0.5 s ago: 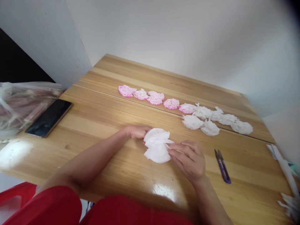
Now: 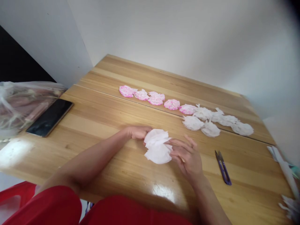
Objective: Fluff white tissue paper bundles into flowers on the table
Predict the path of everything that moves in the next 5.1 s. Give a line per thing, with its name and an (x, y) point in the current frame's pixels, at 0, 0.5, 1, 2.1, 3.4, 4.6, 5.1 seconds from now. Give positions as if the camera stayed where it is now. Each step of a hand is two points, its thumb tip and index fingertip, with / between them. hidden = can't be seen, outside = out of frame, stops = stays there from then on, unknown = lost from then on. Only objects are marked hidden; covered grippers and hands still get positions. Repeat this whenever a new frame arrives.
white tissue paper flower: (158, 146) (158, 147) (158, 146) (160, 141) (163, 139) (163, 136) (161, 130)
left hand: (151, 145)/(154, 144) (150, 145)/(156, 144) (152, 145)/(156, 144) (151, 140)/(153, 140) (155, 140)/(157, 142) (158, 137)/(155, 136) (158, 126)/(159, 130)
right hand: (171, 153)/(170, 155) (179, 152)/(176, 149) (174, 148)/(170, 151) (169, 154)/(170, 140) (167, 143)/(168, 143) (190, 143)/(186, 145) (180, 141)/(180, 135)

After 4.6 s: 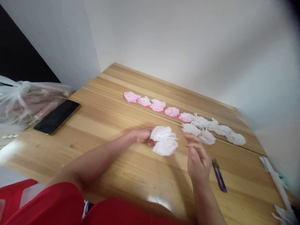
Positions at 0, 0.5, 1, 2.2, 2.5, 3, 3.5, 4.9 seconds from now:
white tissue paper flower: (164, 141) (162, 135) (161, 141) (159, 138) (160, 139) (159, 130) (159, 131) (159, 122)
left hand: (159, 141)/(157, 140) (159, 130)/(160, 134) (159, 137)/(157, 140) (161, 136)/(159, 136) (161, 137)/(158, 137) unknown
right hand: (189, 147)/(185, 149) (180, 145)/(180, 140) (167, 143)/(166, 143) (161, 137)/(160, 137) (164, 135)/(165, 136) (162, 142)/(161, 137) (165, 140)/(158, 135) (171, 130)/(170, 130)

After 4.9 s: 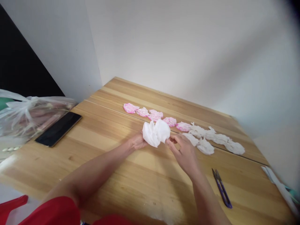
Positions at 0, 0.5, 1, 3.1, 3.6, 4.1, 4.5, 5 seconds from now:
white tissue paper flower: (156, 133) (158, 140) (157, 137) (157, 145) (152, 139) (154, 134) (156, 131) (164, 140)
right hand: (168, 141)/(167, 141) (172, 142)/(169, 144) (178, 143)/(175, 141) (181, 143)/(177, 140) (176, 145)/(171, 139) (176, 141)/(173, 143) (174, 149)/(171, 148) (176, 155)/(180, 140)

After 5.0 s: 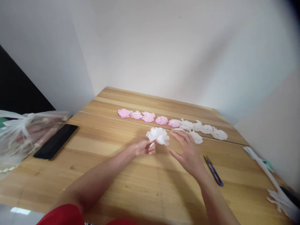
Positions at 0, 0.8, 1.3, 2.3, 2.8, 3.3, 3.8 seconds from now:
white tissue paper flower: (158, 136) (159, 140) (161, 153) (161, 153) (163, 150) (165, 149) (164, 154)
left hand: (157, 139)/(155, 145) (158, 142)/(151, 148) (160, 153)/(152, 152) (157, 155)/(153, 155) (160, 153)/(154, 156) (160, 151)/(154, 154) (159, 154)/(153, 156)
right hand: (169, 146)/(170, 132) (177, 150)/(175, 136) (179, 154)/(176, 153) (165, 154)/(166, 151) (166, 149)/(169, 153) (186, 147)/(183, 140) (176, 153)/(170, 150)

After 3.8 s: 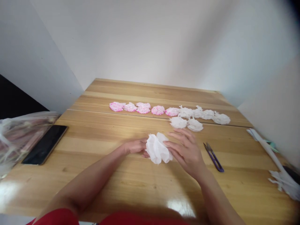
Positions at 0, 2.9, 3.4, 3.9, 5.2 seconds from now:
white tissue paper flower: (158, 148) (157, 150) (157, 150) (158, 144) (161, 142)
left hand: (154, 149)/(148, 151) (153, 153)/(150, 151) (153, 153)/(149, 151) (154, 148)/(151, 150) (152, 146)/(153, 145)
right hand: (171, 147)/(165, 144) (165, 148)/(160, 149) (162, 150)/(158, 150) (162, 147)/(159, 143) (163, 145)/(158, 142)

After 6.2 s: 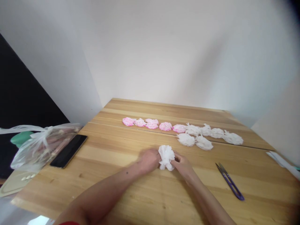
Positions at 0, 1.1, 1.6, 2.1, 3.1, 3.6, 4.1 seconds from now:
white tissue paper flower: (166, 157) (166, 157) (167, 155) (166, 153) (159, 154) (160, 157) (162, 158)
left hand: (159, 161)/(159, 160) (160, 160)/(159, 161) (162, 157)/(160, 158) (164, 156)/(164, 156) (158, 159)/(162, 155) (160, 161)/(162, 160) (160, 162)/(162, 162)
right hand: (170, 160)/(165, 156) (171, 161)/(165, 155) (169, 159)/(164, 154) (168, 154)/(165, 154) (167, 149)/(164, 150) (166, 153)/(163, 151) (172, 149)/(170, 150)

